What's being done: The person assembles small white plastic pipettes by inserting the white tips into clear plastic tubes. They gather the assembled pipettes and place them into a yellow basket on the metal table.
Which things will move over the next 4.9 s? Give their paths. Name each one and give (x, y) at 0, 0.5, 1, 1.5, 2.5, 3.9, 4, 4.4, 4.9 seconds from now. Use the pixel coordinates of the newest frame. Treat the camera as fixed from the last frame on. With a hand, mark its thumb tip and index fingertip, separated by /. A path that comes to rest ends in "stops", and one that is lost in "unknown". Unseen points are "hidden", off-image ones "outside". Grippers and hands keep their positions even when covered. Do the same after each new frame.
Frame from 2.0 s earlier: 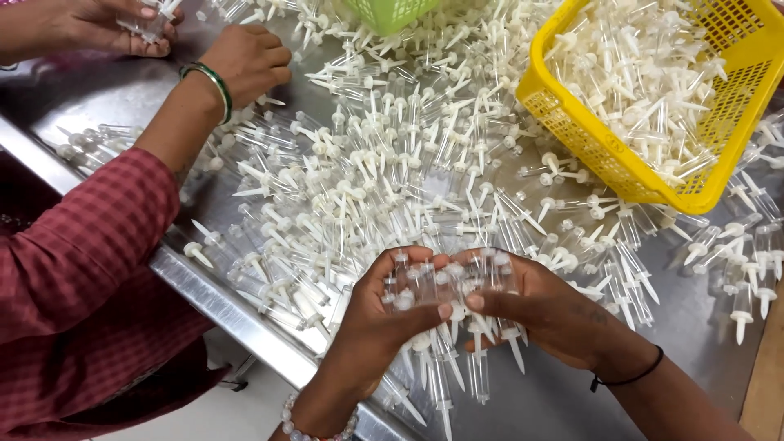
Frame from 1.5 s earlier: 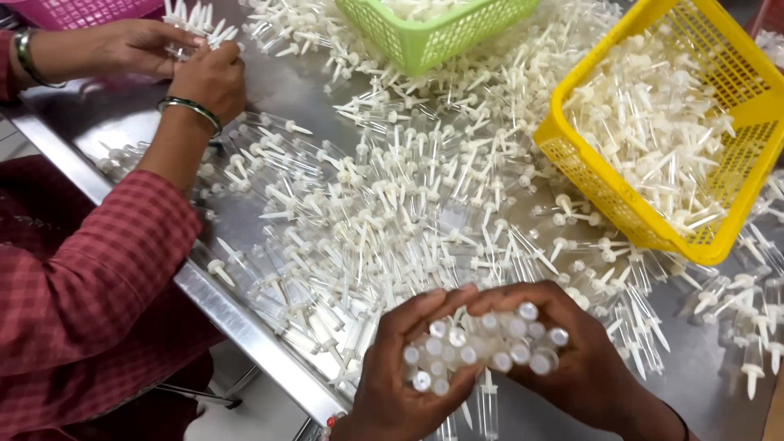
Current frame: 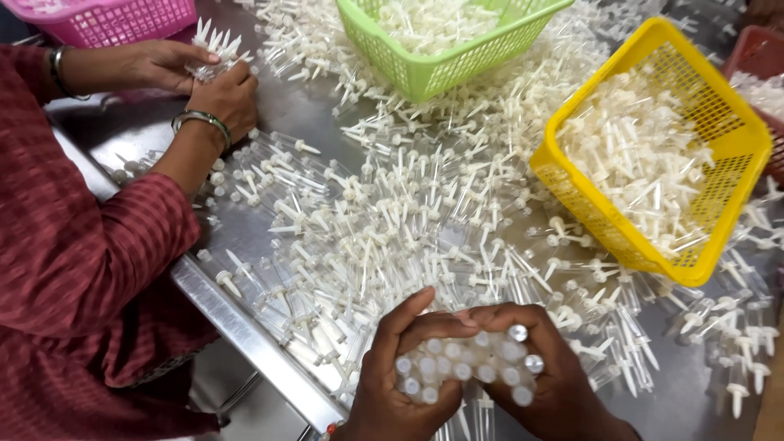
bunch of white-tipped clear pipettes: (468, 364) (651, 207) hidden hidden hidden hidden hidden hidden hidden
bunch of white-tipped clear pipettes: hidden hidden hidden hidden (502, 311) (509, 297) (491, 276) (469, 258) (468, 252)
bunch of white-tipped clear pipettes: hidden hidden hidden hidden (546, 403) (555, 276) (568, 282) (565, 349) (545, 369)
left hand: (458, 383)/(428, 292) (652, 214)/(622, 152) (600, 253)/(601, 227) (539, 376)/(546, 334) (508, 283)/(517, 288) (536, 311)/(511, 304) (525, 286)/(505, 298) (506, 262)/(493, 274) (504, 259)/(490, 269)
right hand: (477, 375)/(489, 328) (648, 230)/(667, 193) (675, 301)/(689, 285) (543, 379)/(546, 329) (553, 428)/(547, 404) (563, 298)/(573, 286) (568, 298)/(582, 284) (548, 355)/(566, 339) (529, 379)/(522, 354)

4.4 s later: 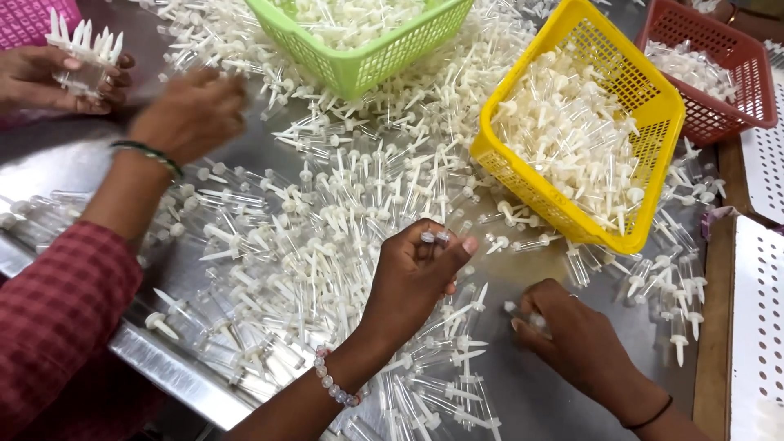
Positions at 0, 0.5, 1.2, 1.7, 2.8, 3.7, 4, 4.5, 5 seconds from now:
bunch of white-tipped clear pipettes: (434, 241) (433, 235) (452, 256) (425, 224) (431, 244) (443, 250) (477, 293) (498, 337) (483, 297)
bunch of white-tipped clear pipettes: (529, 318) (513, 341) (481, 279) (491, 263) (454, 323) (589, 294) (575, 309) (544, 389) outside
left hand: (471, 242)/(459, 256) (469, 239)/(456, 250) (456, 267)/(455, 246) (450, 231)/(439, 210) (444, 264)/(435, 240) (460, 267)/(451, 243) (494, 314)/(488, 290) (506, 359)/(504, 330) (495, 317)/(491, 292)
right hand: (514, 326)/(530, 309) (499, 353)/(491, 330) (458, 287)/(485, 295) (471, 276)/(475, 242) (457, 327)/(440, 305) (600, 301)/(584, 271) (589, 316)/(557, 297) (535, 415)/(541, 373) outside/(473, 434)

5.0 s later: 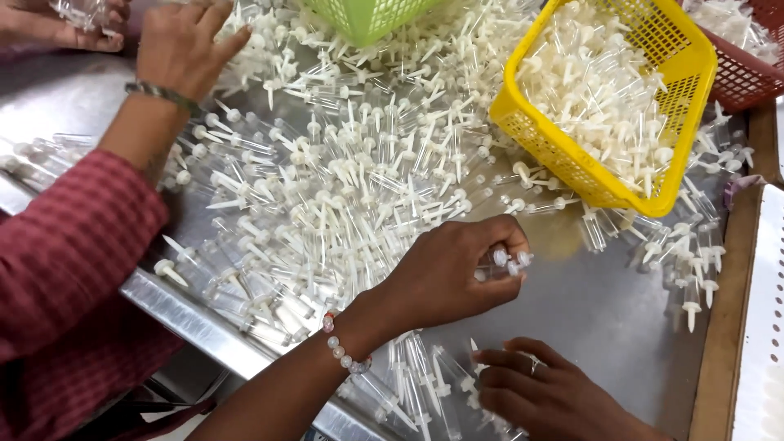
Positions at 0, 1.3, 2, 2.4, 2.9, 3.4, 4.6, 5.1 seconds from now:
bunch of white-tipped clear pipettes: (505, 263) (500, 353) (460, 315) (447, 304) (487, 323) (479, 320) (481, 309) (475, 309)
bunch of white-tipped clear pipettes: (492, 410) (542, 367) (529, 328) (516, 328) hidden hidden hidden hidden
left hand: (518, 283)/(513, 258) (467, 372)/(461, 368) (498, 337)/(483, 300) (480, 320)/(470, 311) (475, 298)/(476, 320) (464, 285)/(472, 305) (474, 292)/(468, 279) (472, 297)/(466, 270)
right hand: (504, 423)/(486, 398) (520, 369)/(542, 337) (488, 325)/(519, 282) (489, 342)/(480, 295) (493, 312)/(469, 297) (501, 288)/(472, 289) (501, 276)/(471, 267) (498, 282)/(462, 266)

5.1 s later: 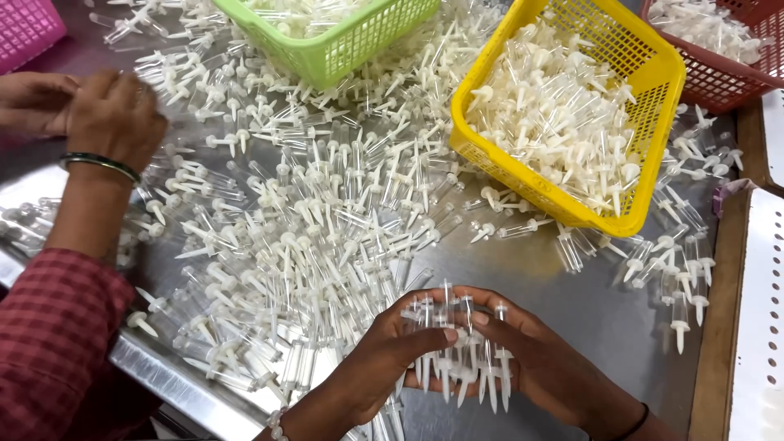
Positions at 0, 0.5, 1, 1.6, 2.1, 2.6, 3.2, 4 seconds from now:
bunch of white-tipped clear pipettes: (458, 343) (463, 344) (579, 107) hidden hidden hidden hidden hidden
bunch of white-tipped clear pipettes: hidden hidden hidden hidden hidden hidden (268, 345) (335, 389)
bunch of white-tipped clear pipettes: hidden hidden hidden hidden hidden hidden (408, 416) outside
left hand: (451, 333)/(450, 300) (460, 351)/(454, 300) (585, 83)/(577, 80) (462, 357)/(477, 324) (329, 378)/(335, 362) (375, 386)/(338, 379) (288, 360)/(260, 368) (320, 405)/(325, 387)
right hand: (479, 315)/(445, 297) (477, 373)/(459, 286) (587, 112)/(588, 46) (546, 404)/(544, 390) outside/(480, 431) (406, 380)/(423, 365) (391, 438)/(411, 400) (429, 440)/(422, 427)

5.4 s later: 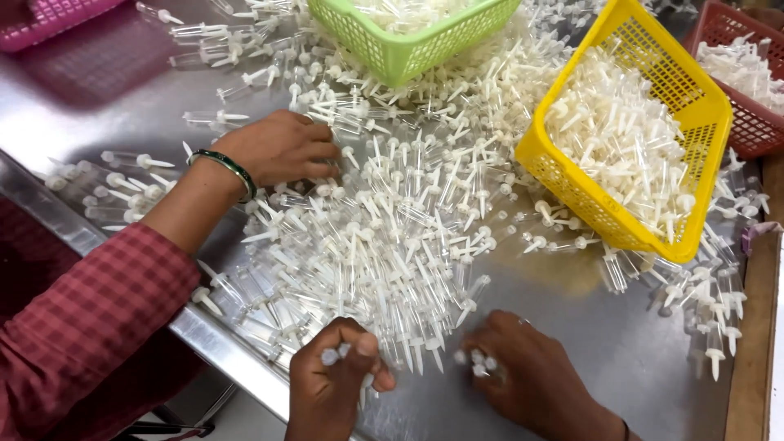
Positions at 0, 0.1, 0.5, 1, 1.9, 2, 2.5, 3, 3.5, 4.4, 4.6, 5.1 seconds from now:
bunch of white-tipped clear pipettes: (343, 359) (344, 358) (362, 351) (383, 362) (502, 315) (513, 311) (467, 225) (446, 243) (454, 230) hidden hidden (536, 339)
bunch of white-tipped clear pipettes: (479, 363) (487, 376) (510, 286) (506, 286) (570, 256) (535, 239) (503, 231) (550, 241) (491, 254) (626, 324) (593, 305) (534, 251)
left hand: (364, 336)/(369, 362) (371, 337)/(376, 361) (393, 339)/(395, 352) (422, 357)/(416, 359) (489, 321)/(490, 320) (496, 321)/(505, 307) (493, 229)/(488, 218) (469, 211)/(463, 212) (486, 239)/(473, 218) (506, 345)/(510, 337) (519, 397)/(512, 389) (530, 341)/(539, 322)
right hand: (475, 380)/(464, 343) (482, 389)/(472, 356) (499, 289)/(510, 275) (493, 291)/(490, 262) (562, 271)/(570, 233) (544, 244)/(549, 213) (504, 240)/(512, 209) (532, 253)/(533, 232) (506, 262)/(505, 234) (600, 333)/(614, 308) (569, 315)/(582, 296) (516, 265)/(526, 247)

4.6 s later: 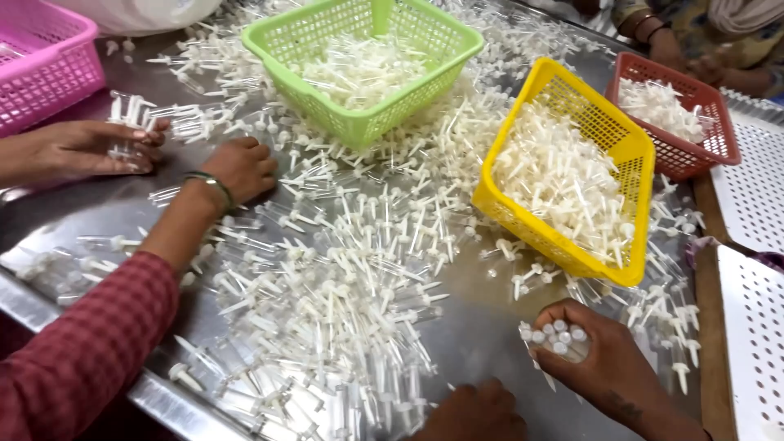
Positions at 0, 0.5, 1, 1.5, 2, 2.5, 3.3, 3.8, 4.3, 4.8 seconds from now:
bunch of white-tipped clear pipettes: hidden (501, 380) (456, 337) (408, 293) (358, 246) (352, 259) (473, 320) (490, 308) (501, 390) (502, 340)
bunch of white-tipped clear pipettes: (555, 339) (496, 289) (546, 373) (547, 423) (529, 415) (409, 294) (495, 313) (571, 324) (520, 381) (570, 363)
left hand: (499, 440)/(491, 433) (496, 382)/(502, 362) (435, 313)/(446, 299) (436, 354)/(454, 349) (403, 260)/(376, 223) (387, 262)/(356, 234) (483, 334)/(480, 301) (505, 330)/(495, 296) (489, 393)/(506, 384) (509, 370)/(503, 337)
right hand: (533, 351)/(544, 331) (479, 304)/(489, 284) (527, 384)/(535, 361) (542, 434)/(536, 409) (522, 409)/(531, 381) (420, 313)/(396, 269) (495, 323)/(494, 290) (564, 354)/(573, 315) (548, 387)/(519, 349) (546, 384)/(561, 355)

